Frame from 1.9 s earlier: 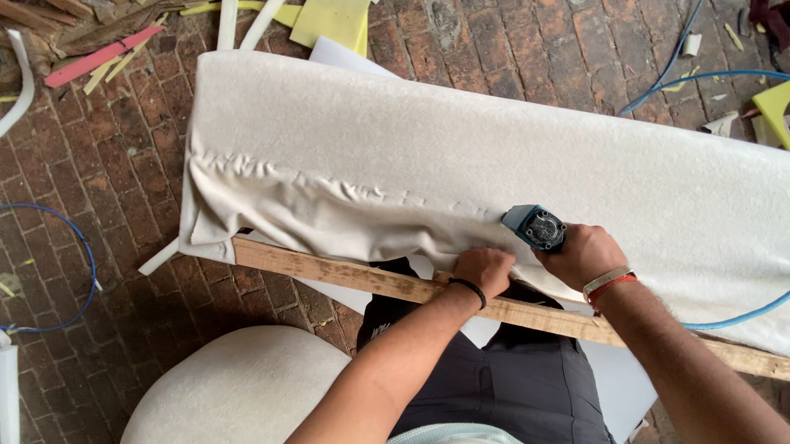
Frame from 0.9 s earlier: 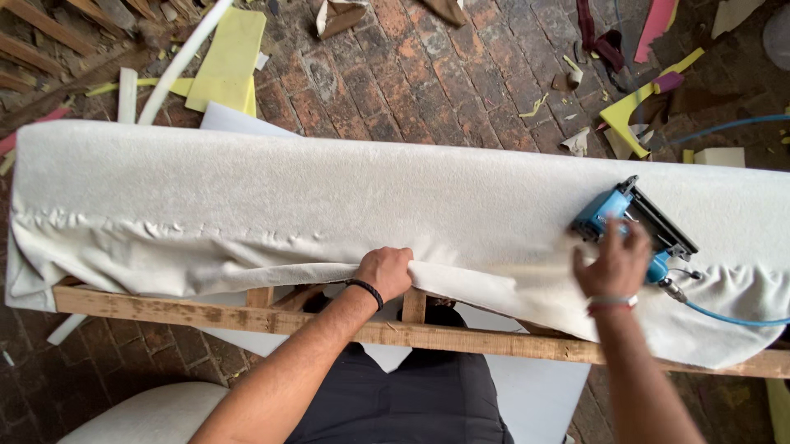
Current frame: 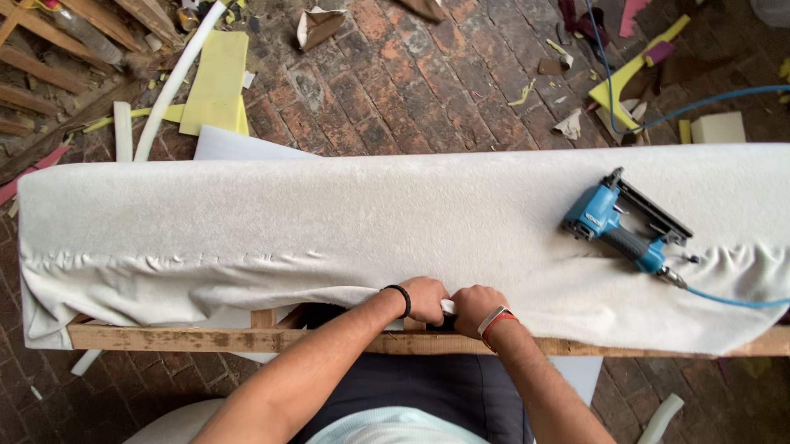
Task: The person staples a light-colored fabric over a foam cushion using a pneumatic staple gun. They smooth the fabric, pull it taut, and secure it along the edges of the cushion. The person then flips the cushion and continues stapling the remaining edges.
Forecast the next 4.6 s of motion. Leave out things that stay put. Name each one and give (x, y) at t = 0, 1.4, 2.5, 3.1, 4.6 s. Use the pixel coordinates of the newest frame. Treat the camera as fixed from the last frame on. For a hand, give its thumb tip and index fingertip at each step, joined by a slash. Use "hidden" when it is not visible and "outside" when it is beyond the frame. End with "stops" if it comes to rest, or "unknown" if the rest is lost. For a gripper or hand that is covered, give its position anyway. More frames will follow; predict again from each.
blue pneumatic staple gun: (621, 223) (611, 214) (481, 270) (386, 264) (497, 276)
left hand: (435, 321)/(439, 313) (434, 307)/(440, 303) (431, 316)/(448, 305) (436, 320)/(453, 307) (433, 325)/(444, 315)
right hand: (464, 316)/(462, 312) (561, 247)/(631, 207) (486, 293)/(505, 290) (401, 279)/(408, 264) (499, 299)/(519, 297)

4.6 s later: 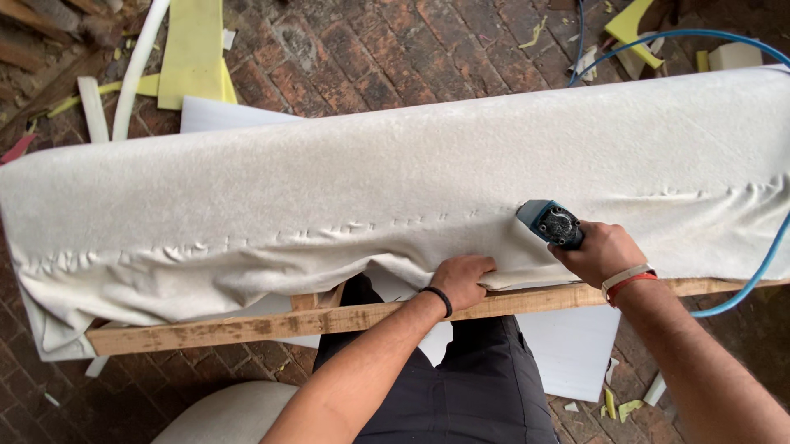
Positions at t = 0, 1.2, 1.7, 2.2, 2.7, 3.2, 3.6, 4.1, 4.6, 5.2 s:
blue pneumatic staple gun: (552, 224) (706, 192) (691, 196) (612, 214) (550, 205) (579, 204) (688, 193) (780, 179) (773, 173) outside
left hand: (482, 283)/(492, 272) (588, 237)/(589, 223) (581, 246)/(564, 236) (558, 250)/(560, 233) (550, 247)/(563, 241) (551, 249)/(560, 241) (546, 252)/(554, 244) (558, 264)/(558, 248) (624, 300)/(617, 288) (688, 323)/(673, 307)
right hand: (554, 249)/(573, 245) (688, 201)/(692, 212) (674, 206)/(681, 211) (616, 238)/(626, 240) (559, 223)/(565, 210) (592, 227)/(594, 215) (698, 215)/(701, 211) (774, 207)/(775, 203) (772, 202)/(762, 197) outside

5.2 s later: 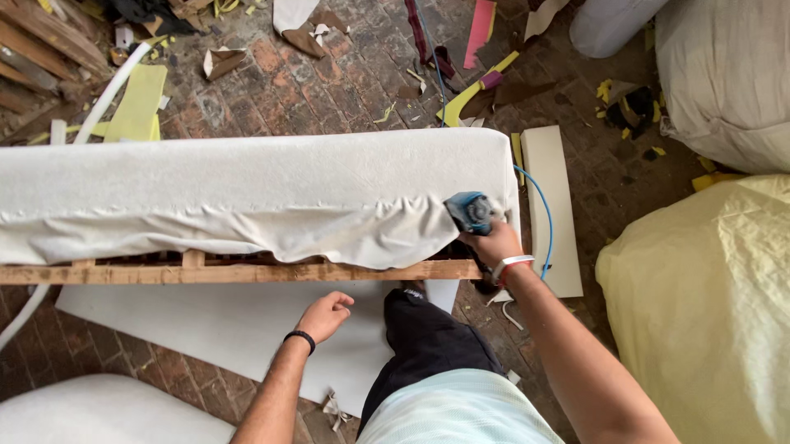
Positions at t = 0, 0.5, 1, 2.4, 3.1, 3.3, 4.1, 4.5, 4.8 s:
blue pneumatic staple gun: (473, 216) (578, 167) (565, 203) (475, 261) (556, 148) (555, 115) (546, 48) outside outside
left hand: (346, 313)/(349, 303) (418, 271)/(416, 265) (480, 272)/(451, 262) (455, 290)/(454, 284) (446, 243)/(445, 239) (457, 223)/(453, 221) (501, 149)/(478, 149) (434, 130)/(426, 127) (389, 106)/(383, 101)
right hand: (464, 236)/(474, 230) (567, 186)/(578, 189) (582, 223)/(570, 209) (497, 275)/(484, 257) (560, 166)/(566, 164) (558, 133)/(561, 131) (553, 64)/(558, 64) (487, 12)/(492, 10) outside

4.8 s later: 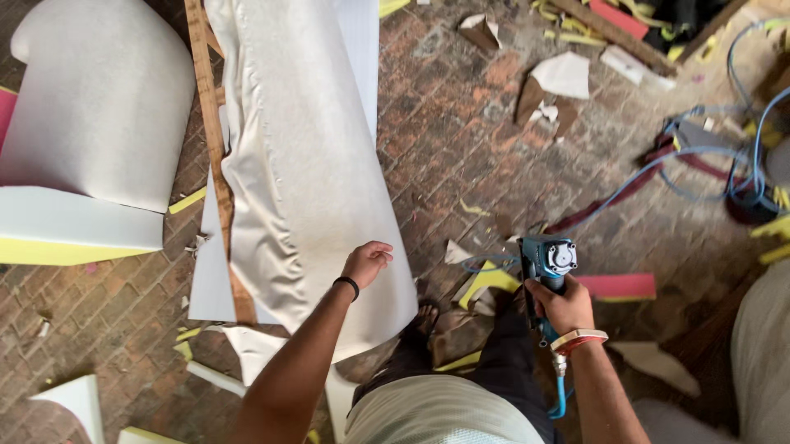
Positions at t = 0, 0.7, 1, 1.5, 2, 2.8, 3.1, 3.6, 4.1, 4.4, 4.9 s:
blue pneumatic staple gun: (548, 268) (614, 106) (616, 20) outside outside hidden hidden hidden hidden hidden hidden
cream fabric-covered cushion on wooden frame: (296, 154) (296, 154) (296, 154) (296, 154) (296, 154) (296, 154) (296, 154) (296, 154) (296, 154) (296, 154) (249, 98)
left hand: (384, 253)/(393, 244) (437, 164)/(440, 160) (464, 66)/(464, 68) outside outside outside outside (299, 35)/(289, 51) (266, 78)/(244, 102) (252, 83)/(232, 108) (225, 118)/(234, 136)
right hand: (531, 282)/(539, 292) (605, 121)/(606, 123) (611, 38)/(612, 41) outside outside outside outside outside outside/(242, 2) (226, 31)/(216, 29) (220, 35)/(234, 24)

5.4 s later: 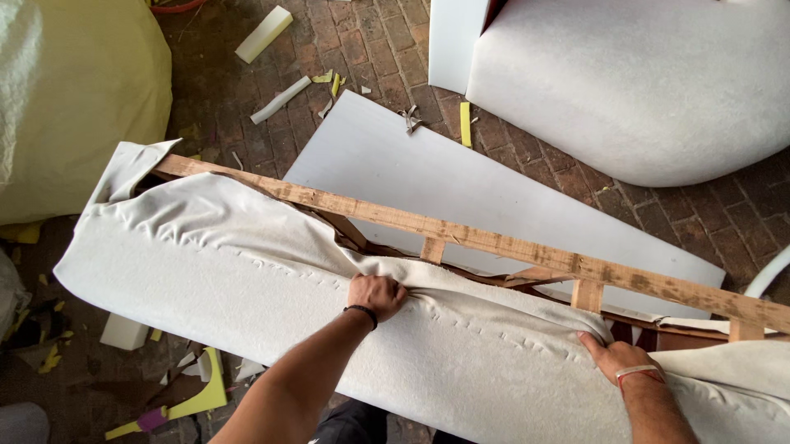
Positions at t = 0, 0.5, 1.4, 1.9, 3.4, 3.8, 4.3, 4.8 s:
cream fabric-covered cushion on wooden frame: (413, 327) (388, 335) (443, 262) (476, 234) (439, 247) stops
left hand: (404, 285)/(387, 302) (397, 311)/(377, 321) (481, 232)/(476, 215) (416, 297)/(428, 268) (462, 296)/(470, 236) (464, 270)/(472, 230) (397, 208)/(383, 184) (414, 234)/(398, 207)
right hand: (578, 332)/(605, 361) (557, 397)/(581, 434) (565, 264)/(573, 257) (494, 325)/(514, 295) (482, 291)/(524, 244) (488, 281)/(531, 233) (525, 302)/(569, 256) (414, 229)/(448, 204)

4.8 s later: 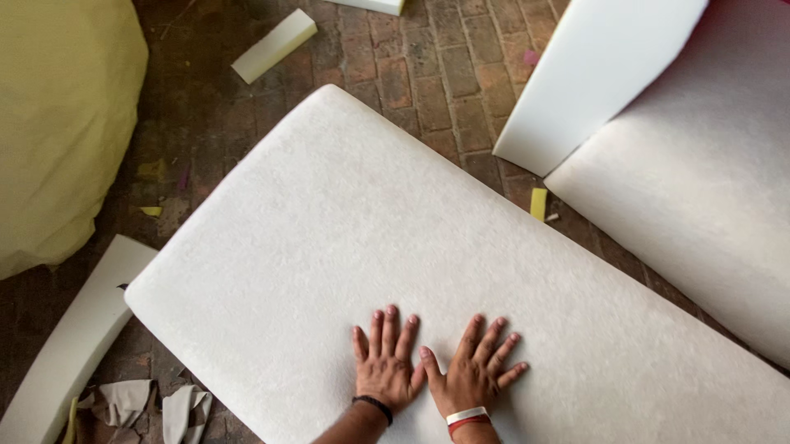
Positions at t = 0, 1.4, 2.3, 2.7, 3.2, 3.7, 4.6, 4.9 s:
left hand: (427, 359)/(408, 316) (308, 272)/(297, 257) (393, 197)/(396, 198) (383, 203)/(387, 203) (339, 192)/(354, 190) (307, 223)/(307, 205) (304, 295)/(327, 220) (304, 302)/(329, 227)
right hand: (427, 353)/(485, 323) (512, 258)/(524, 273) (511, 247)/(521, 276) (376, 183)/(382, 207) (367, 152)/(377, 177) (331, 217)/(365, 192) (321, 241)/(352, 193) (324, 239)/(354, 199)

